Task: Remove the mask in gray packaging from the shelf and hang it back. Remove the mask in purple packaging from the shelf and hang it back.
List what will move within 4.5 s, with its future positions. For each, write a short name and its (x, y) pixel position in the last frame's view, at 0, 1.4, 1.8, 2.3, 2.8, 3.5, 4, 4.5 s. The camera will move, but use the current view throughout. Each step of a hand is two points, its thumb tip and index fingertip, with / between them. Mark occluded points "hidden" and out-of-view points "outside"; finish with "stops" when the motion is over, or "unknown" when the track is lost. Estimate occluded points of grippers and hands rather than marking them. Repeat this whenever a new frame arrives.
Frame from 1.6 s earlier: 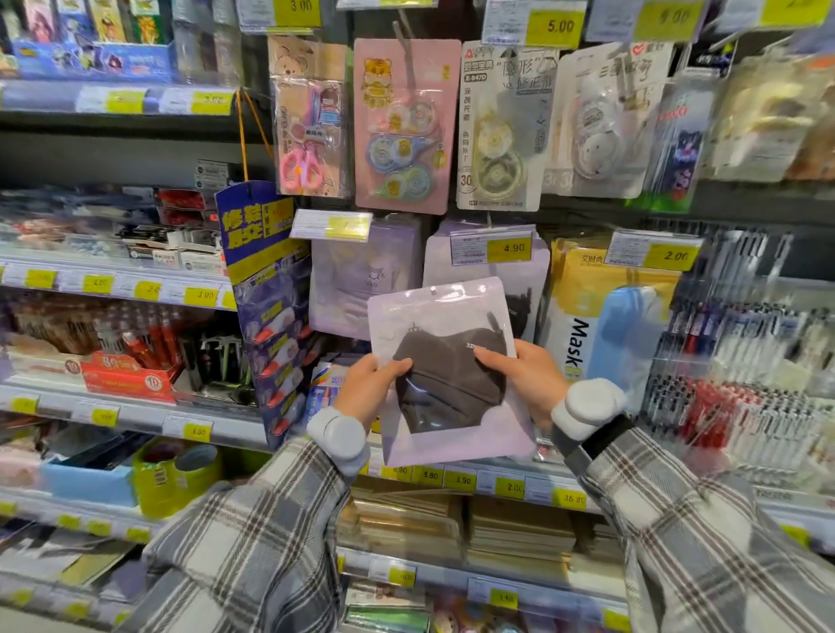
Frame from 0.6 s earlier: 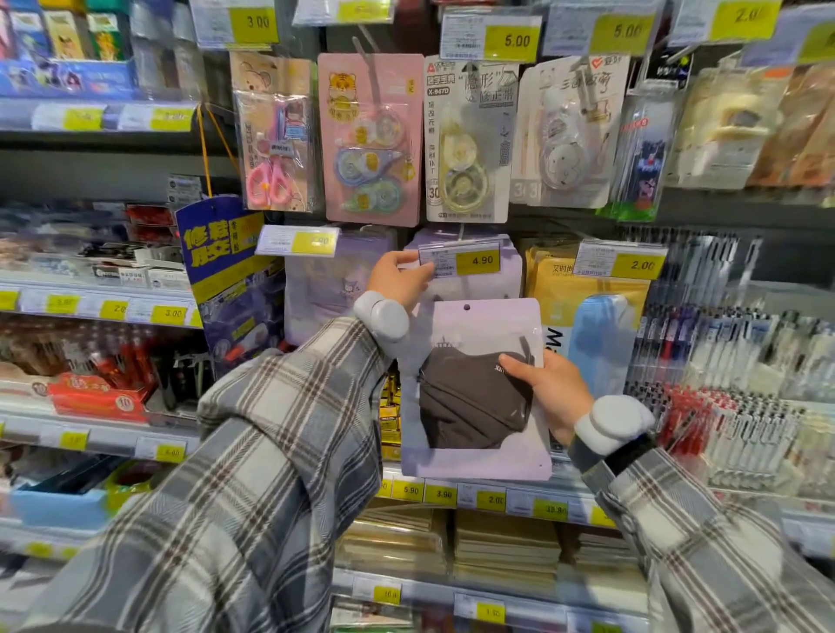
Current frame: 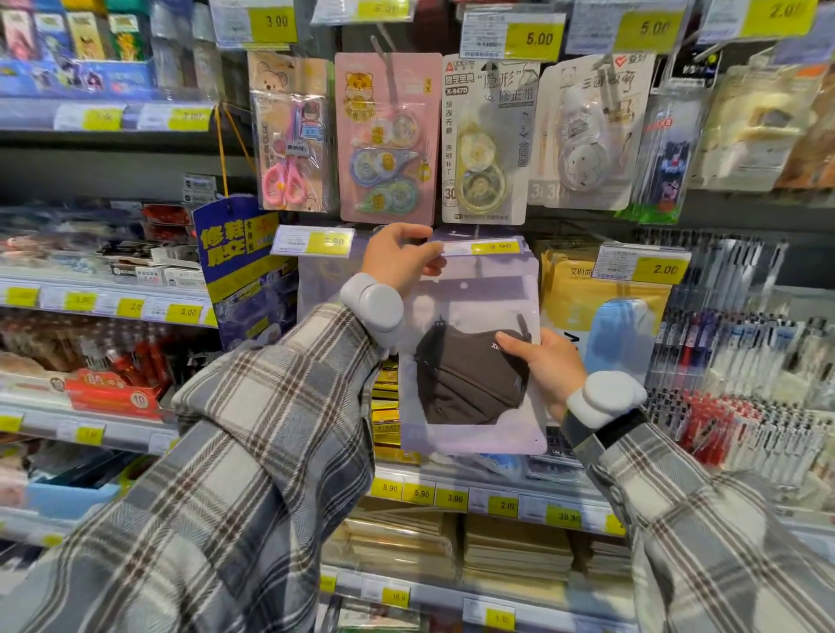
dark gray mask in pale packet: (471, 365) (475, 337) (476, 334) (474, 321) stops
purple cartoon mask packet: (326, 279) (326, 279) (326, 279) (326, 279) (326, 279) (326, 290) (326, 294) (318, 300)
left hand: (436, 248)/(429, 236) (440, 247)/(440, 245) (442, 264)/(431, 256) (442, 279)/(437, 284) (333, 300)/(334, 298) (314, 310)/(312, 291) (312, 315)/(312, 300) (307, 305)/(297, 304)
right hand: (494, 336)/(496, 330) (495, 307)/(504, 312) (515, 309)/(542, 299) (490, 341)/(489, 342) (383, 326)/(381, 321) (366, 313)/(386, 304) (363, 318)/(380, 301) (369, 314)/(380, 306)

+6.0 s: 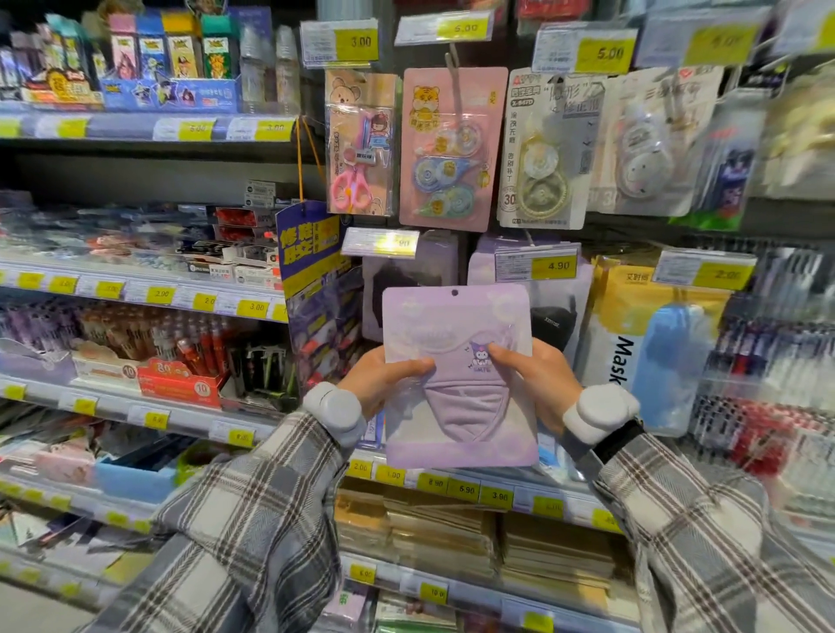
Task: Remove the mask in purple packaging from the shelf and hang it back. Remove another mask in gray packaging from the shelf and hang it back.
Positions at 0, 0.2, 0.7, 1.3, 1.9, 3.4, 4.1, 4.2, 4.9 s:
purple cartoon mask packet: (459, 378) (498, 381) (559, 391) (537, 371) (532, 344) (521, 321) stops
4.90 price tag holder: (536, 264) (536, 264) (534, 265) (537, 256) (540, 246) (535, 263) stops
left hand: (431, 366)/(438, 351) (450, 339)/(451, 343) (497, 272)/(494, 274) (503, 258)/(505, 272) (501, 240)/(507, 259) (502, 268)/(506, 285) (416, 311)/(423, 308) (400, 310)/(407, 306) (369, 309)/(357, 297)
right hand: (488, 347)/(484, 339) (528, 352)/(521, 343) (583, 363)/(579, 357) (560, 345)/(557, 335) (555, 319)/(554, 312) (578, 322)/(582, 320) (452, 335)/(455, 338) (434, 334)/(433, 334) (412, 317)/(451, 307)

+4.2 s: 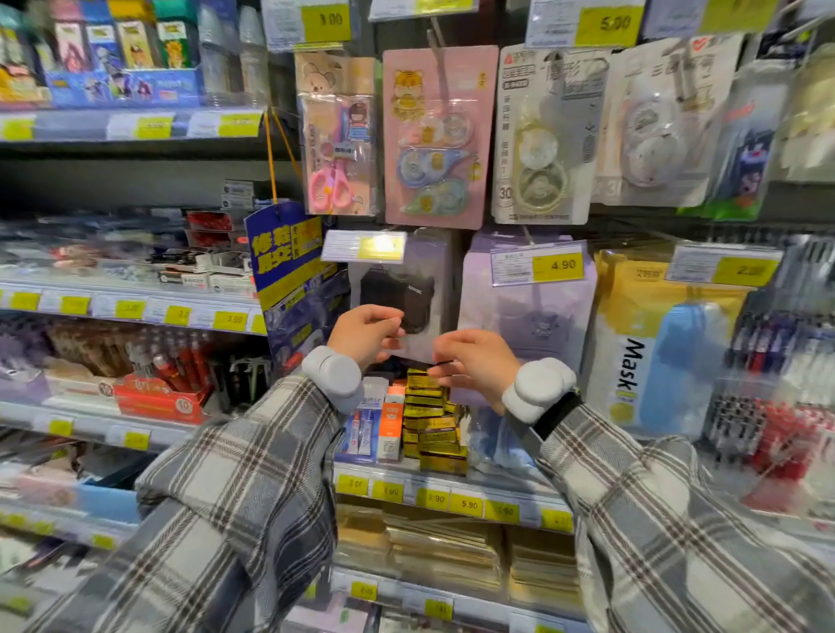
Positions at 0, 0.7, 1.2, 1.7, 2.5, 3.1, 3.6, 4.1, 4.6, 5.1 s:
dark gray mask in pale packet: (397, 295) (396, 298) (397, 299) (392, 304) (391, 302) (392, 308) (377, 323) (376, 346) (437, 395) (539, 404)
left hand: (396, 319)/(403, 314) (362, 316)/(350, 303) (374, 327)/(358, 302) (373, 337)/(353, 308) (381, 323)/(363, 303) (355, 314)/(344, 304) (343, 320)/(343, 338) (347, 329)/(353, 325) (405, 365)/(412, 367) (483, 342)/(486, 350)
right hand: (434, 344)/(433, 345) (409, 324)/(451, 310) (410, 324)/(430, 313) (418, 328)/(420, 317) (428, 321)/(423, 322) (436, 303)/(436, 309) (412, 318)/(421, 316) (413, 327)/(421, 333) (464, 365)/(468, 356) (563, 376)/(564, 365)

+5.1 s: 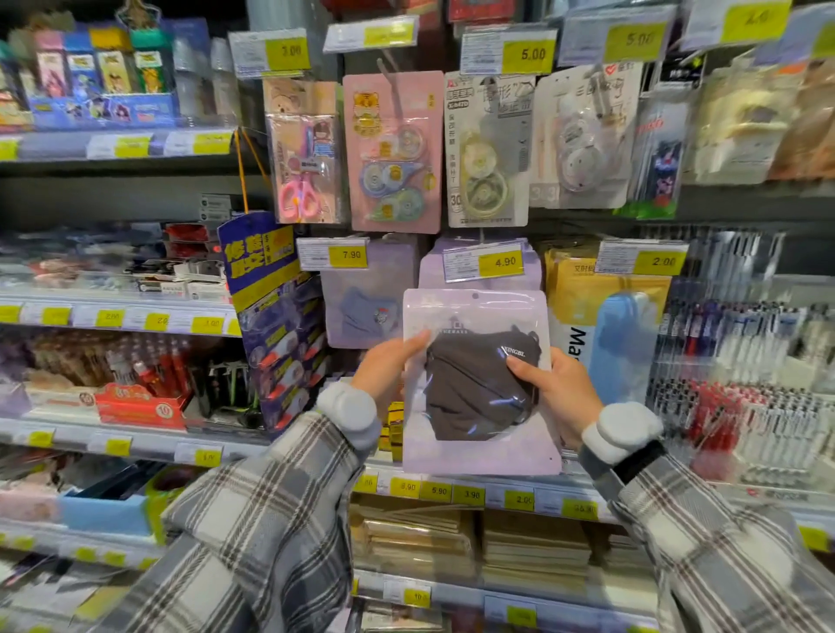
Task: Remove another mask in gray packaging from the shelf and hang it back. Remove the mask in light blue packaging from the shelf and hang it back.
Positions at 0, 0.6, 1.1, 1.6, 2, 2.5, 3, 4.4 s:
dark gray mask in pale packet: (479, 382) (499, 384) (488, 353) (489, 341) (484, 343) (483, 335) (482, 326) (482, 326)
4.90 price tag holder: (484, 261) (483, 262) (484, 242) (485, 243) (486, 245) (485, 245) (484, 254) (485, 262)
left hand: (432, 332)/(438, 340) (449, 270)/(452, 279) (446, 237)/(454, 255) (448, 237)/(454, 256) (446, 237)/(451, 256) (447, 239)/(450, 258) (451, 257)/(453, 269) (329, 319)/(332, 312)
right hand: (504, 359)/(505, 350) (521, 357)/(522, 345) (511, 331)/(516, 314) (511, 318)/(522, 321) (507, 322)/(515, 317) (506, 321)/(514, 325) (542, 318)/(555, 315) (342, 332)/(353, 326)

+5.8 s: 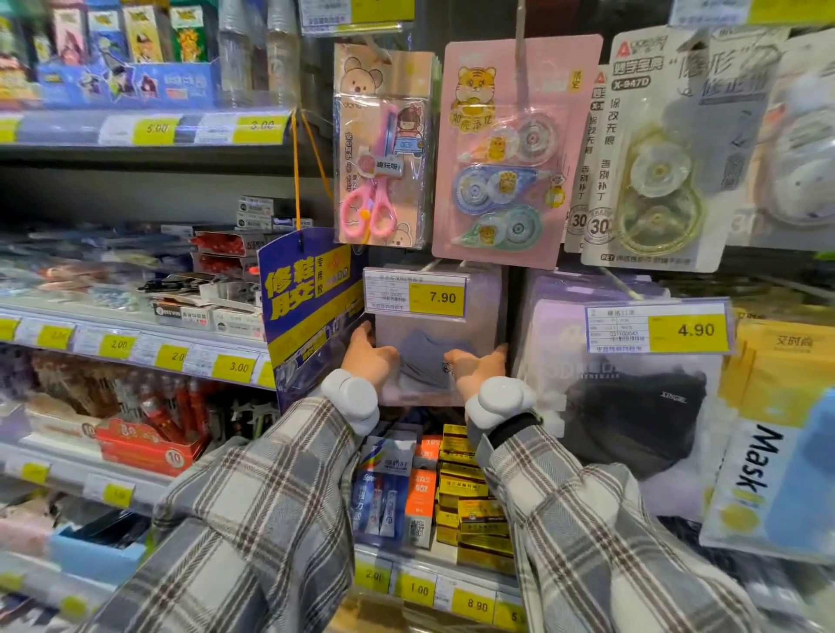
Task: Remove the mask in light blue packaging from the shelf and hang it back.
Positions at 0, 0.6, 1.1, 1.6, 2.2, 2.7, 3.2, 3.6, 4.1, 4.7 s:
light blue mask packet: (431, 345) (438, 360) (425, 366) (412, 388) (409, 425) (439, 478) (612, 537) (723, 530) (737, 534) (705, 495)
4.90 price tag holder: (658, 328) (658, 328) (658, 328) (658, 328) (658, 328) (658, 328) (658, 328) (658, 328) (659, 327) (695, 303)
left hand: (394, 354)/(368, 323) (398, 343)/(399, 345) (371, 332)/(380, 330) (339, 346)/(345, 357) (346, 360)/(350, 364) (364, 395)/(370, 402) (495, 450)/(504, 454) (594, 444)/(601, 442) (616, 330)/(624, 349) (629, 292)/(637, 328)
right hand: (447, 352)/(505, 345) (454, 359)/(501, 348) (441, 351)/(493, 346) (440, 386)/(460, 368) (456, 393)/(459, 387) (484, 424)/(486, 415) (619, 462)/(603, 441) (716, 460)/(689, 433) (738, 478)/(723, 450) (700, 445)/(703, 426)

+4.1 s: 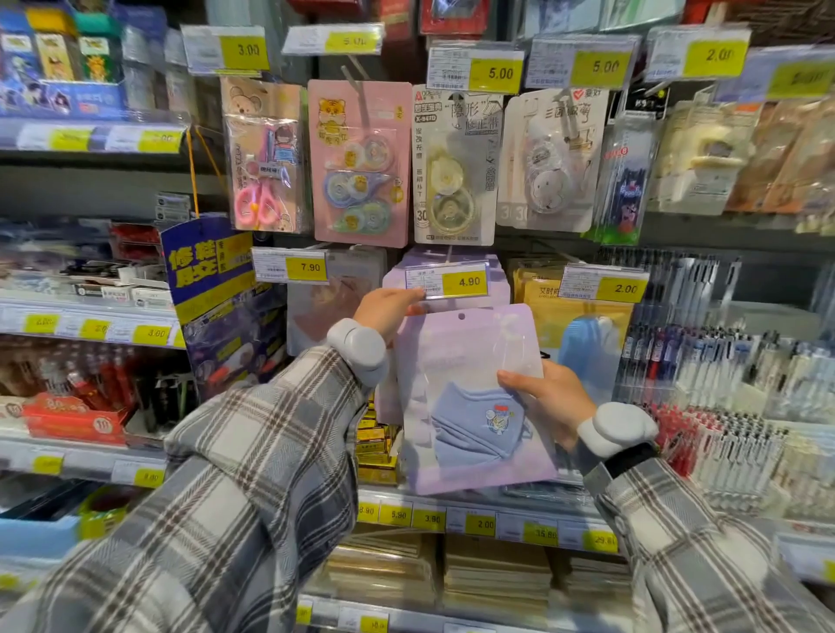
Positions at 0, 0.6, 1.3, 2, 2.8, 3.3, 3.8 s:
light blue mask packet: (474, 398) (460, 380) (451, 359) (447, 359) stops
4.90 price tag holder: (446, 281) (453, 262) (453, 263) (448, 272) (445, 282) stops
left hand: (424, 285)/(430, 297) (422, 258)/(423, 280) (423, 253)/(420, 282) (426, 273)/(422, 290) (427, 292)/(403, 309) (426, 291)/(415, 308) (397, 305)/(391, 319)
right hand: (499, 376)/(497, 362) (480, 359)/(483, 347) (472, 339)/(474, 323) (474, 343)/(475, 330) (470, 341)/(479, 357) (487, 341)/(494, 355) (500, 348)/(501, 354)

